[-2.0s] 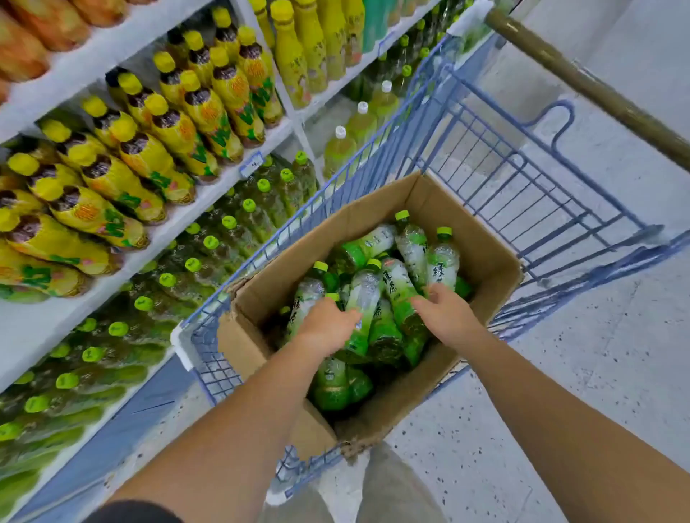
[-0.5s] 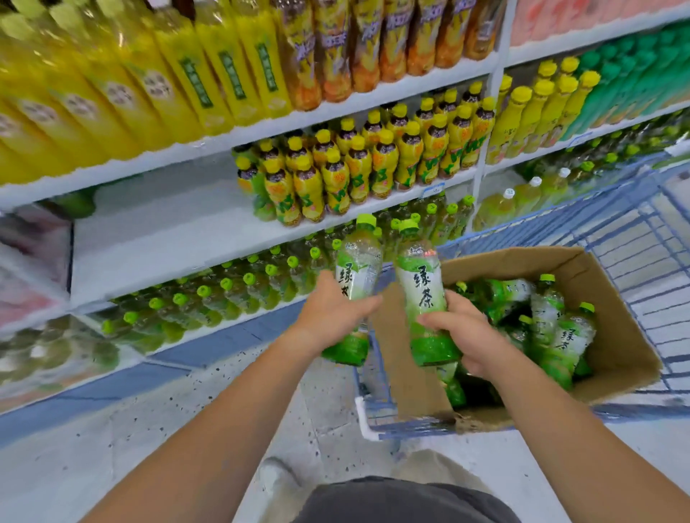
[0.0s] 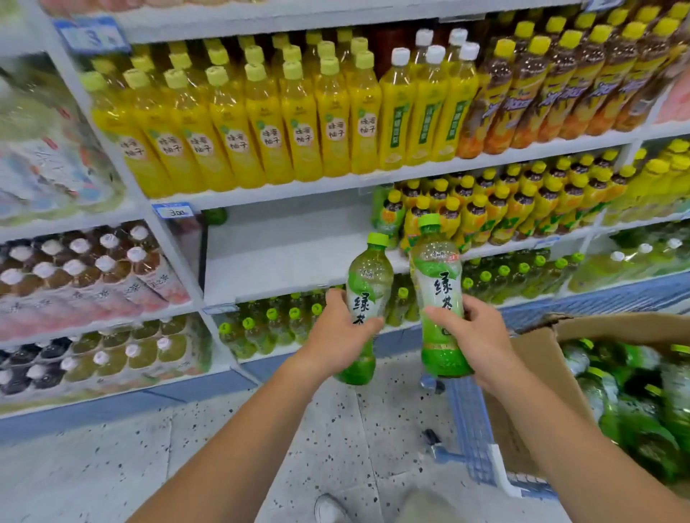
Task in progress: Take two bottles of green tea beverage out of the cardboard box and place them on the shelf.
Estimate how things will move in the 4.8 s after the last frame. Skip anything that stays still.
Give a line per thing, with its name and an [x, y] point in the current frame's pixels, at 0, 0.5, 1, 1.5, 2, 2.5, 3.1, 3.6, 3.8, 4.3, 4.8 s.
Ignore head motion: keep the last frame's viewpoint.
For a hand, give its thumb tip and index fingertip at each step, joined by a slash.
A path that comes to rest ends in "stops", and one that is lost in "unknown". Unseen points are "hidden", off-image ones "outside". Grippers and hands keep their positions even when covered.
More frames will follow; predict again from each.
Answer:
green tea bottle: [364, 307] [270, 256] [253, 251] [257, 246] [256, 247] [235, 220] [233, 199] [231, 195] [230, 194] [230, 193] [231, 210]
green tea bottle: [440, 297] [337, 248] [308, 238] [302, 234] [300, 238] [273, 210] [258, 189] [255, 187] [254, 186] [253, 184] [258, 206]
left hand: [382, 317]/[355, 300] [297, 277]/[277, 265] [269, 257]/[256, 252] [271, 246]/[260, 235] [271, 260]/[259, 246] [251, 233]/[243, 226] [244, 213]/[235, 211] [241, 209]/[235, 208] [242, 209]/[234, 208] [238, 210]/[229, 208] [250, 232]/[243, 228]
right hand: [427, 309]/[428, 299] [335, 272]/[341, 264] [306, 251]/[311, 241] [297, 243]/[300, 232] [298, 256]/[301, 238] [275, 227]/[278, 216] [259, 205]/[262, 195] [258, 206]/[258, 196] [257, 205]/[259, 195] [257, 205]/[261, 195] [268, 222]/[273, 220]

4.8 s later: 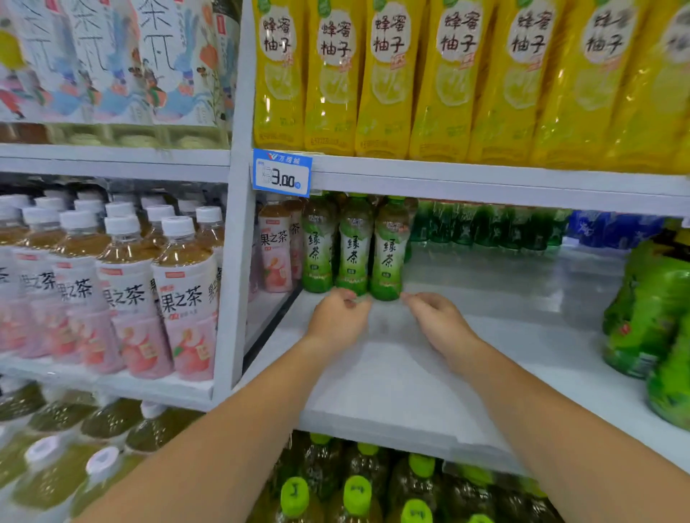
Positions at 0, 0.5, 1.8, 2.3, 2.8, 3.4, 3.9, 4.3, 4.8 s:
left hand: [367, 300]/[355, 296] [403, 316]/[382, 321] unknown
right hand: [404, 292]/[407, 298] [474, 346]/[470, 352] unknown

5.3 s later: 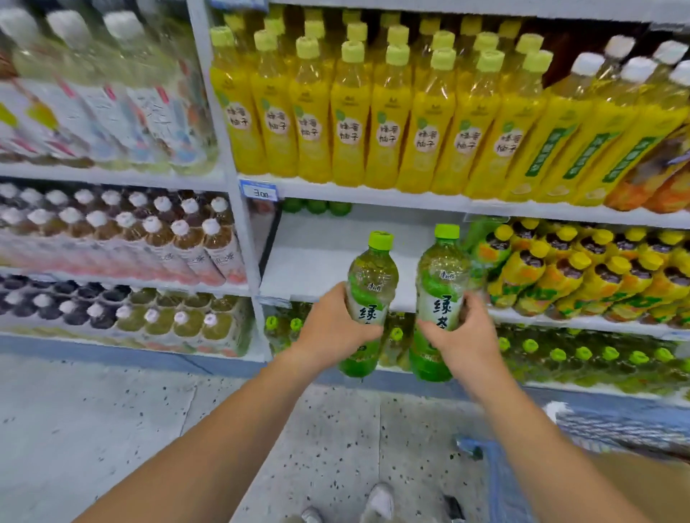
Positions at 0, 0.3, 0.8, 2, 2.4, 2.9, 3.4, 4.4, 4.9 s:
green tea bottle: [369, 304] [350, 264] [355, 251] [362, 215] [364, 193] [364, 185] [364, 182] [366, 205] [366, 205]
green tea bottle: [439, 304] [406, 265] [397, 251] [393, 220] [391, 196] [389, 186] [389, 185] [390, 206] [390, 206]
left hand: [387, 332]/[370, 301] [362, 282]/[351, 258] [365, 265]/[358, 245] [367, 240]/[360, 231] [368, 217]/[359, 212] [368, 208]/[353, 209] [369, 205]/[354, 207] [363, 246]/[356, 235] [363, 291]/[362, 289]
right hand: [417, 327]/[441, 303] [388, 284]/[408, 259] [383, 264]/[401, 246] [382, 238]/[389, 230] [382, 214]/[391, 206] [383, 204]/[388, 197] [383, 202]/[389, 193] [389, 243]/[393, 235] [403, 297]/[405, 289]

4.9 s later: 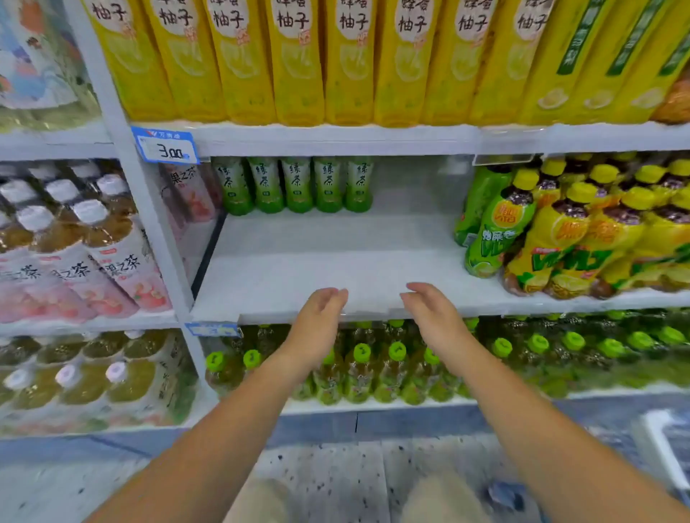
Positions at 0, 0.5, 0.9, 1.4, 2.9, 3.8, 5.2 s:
green tea bottle: hidden hidden outside outside outside hidden [375, 232]
green tea bottle: hidden hidden outside outside outside hidden [444, 232]
left hand: [345, 292]/[343, 294] [469, 352]/[431, 352] outside unknown
right hand: [403, 296]/[403, 288] [557, 377]/[545, 360] outside unknown

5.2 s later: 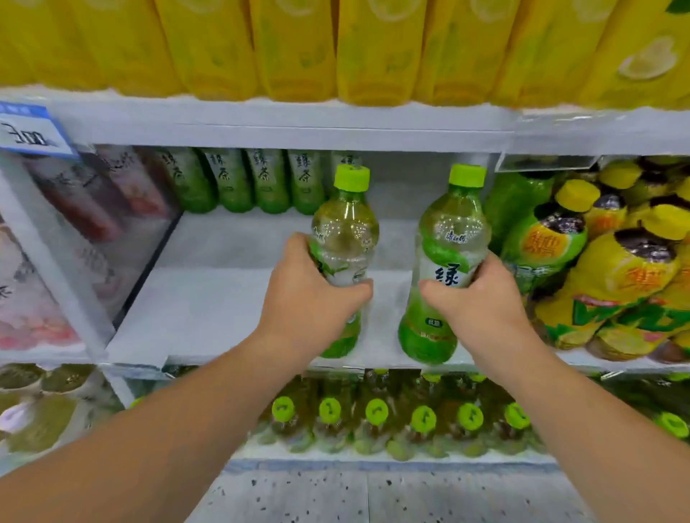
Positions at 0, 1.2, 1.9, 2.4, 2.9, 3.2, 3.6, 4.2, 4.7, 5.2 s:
green tea bottle: [343, 261] [378, 175] [387, 161] [388, 156] [390, 153] [389, 153] [386, 186] stops
green tea bottle: [444, 266] [435, 181] [432, 163] [431, 159] [433, 151] [432, 151] [426, 188] stops
left hand: [368, 282]/[332, 254] [387, 221]/[360, 202] [392, 217]/[367, 198] [389, 203]/[370, 204] [390, 203]/[368, 201] [388, 204]/[369, 201] [383, 214]/[372, 208] [373, 291]/[371, 302] [426, 493]/[406, 439] unknown
right hand: [422, 285]/[434, 260] [416, 225]/[428, 213] [416, 211]/[426, 194] [416, 205]/[423, 196] [419, 201]/[425, 195] [418, 198]/[434, 196] [416, 213]/[420, 211] [433, 296]/[431, 296] outside/[591, 521] unknown

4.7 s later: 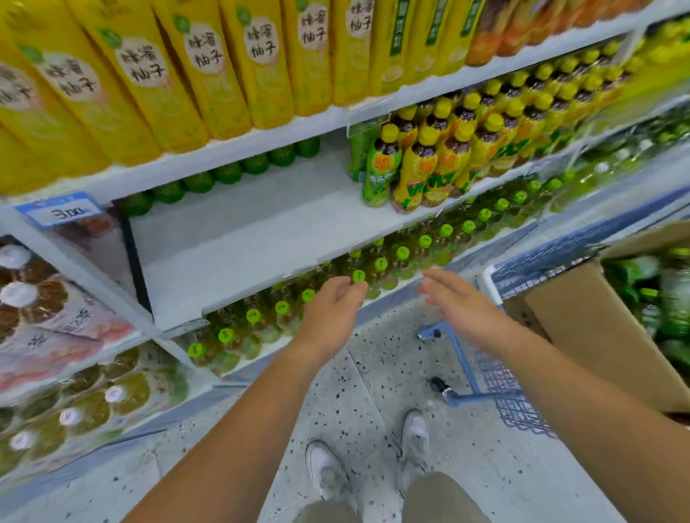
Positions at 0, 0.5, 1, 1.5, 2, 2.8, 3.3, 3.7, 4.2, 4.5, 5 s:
green tea bottle: hidden [679, 292] [679, 292] [679, 292] [679, 292] [681, 290] [686, 302] [687, 300] [650, 269] [496, 285] [302, 288]
green tea bottle: hidden outside outside outside outside outside outside outside outside [573, 290] [378, 276]
left hand: [360, 276]/[351, 273] [556, 335]/[518, 315] outside/[683, 331] outside outside/[661, 275] outside/[665, 279] outside/[682, 284] outside/[684, 292] [688, 284]/[652, 256] [514, 296]/[493, 268] [327, 294]/[302, 270]
right hand: [419, 276]/[417, 268] [633, 353]/[609, 341] outside outside outside outside outside outside outside/[680, 288] [555, 305]/[559, 302] [370, 295]/[367, 274]

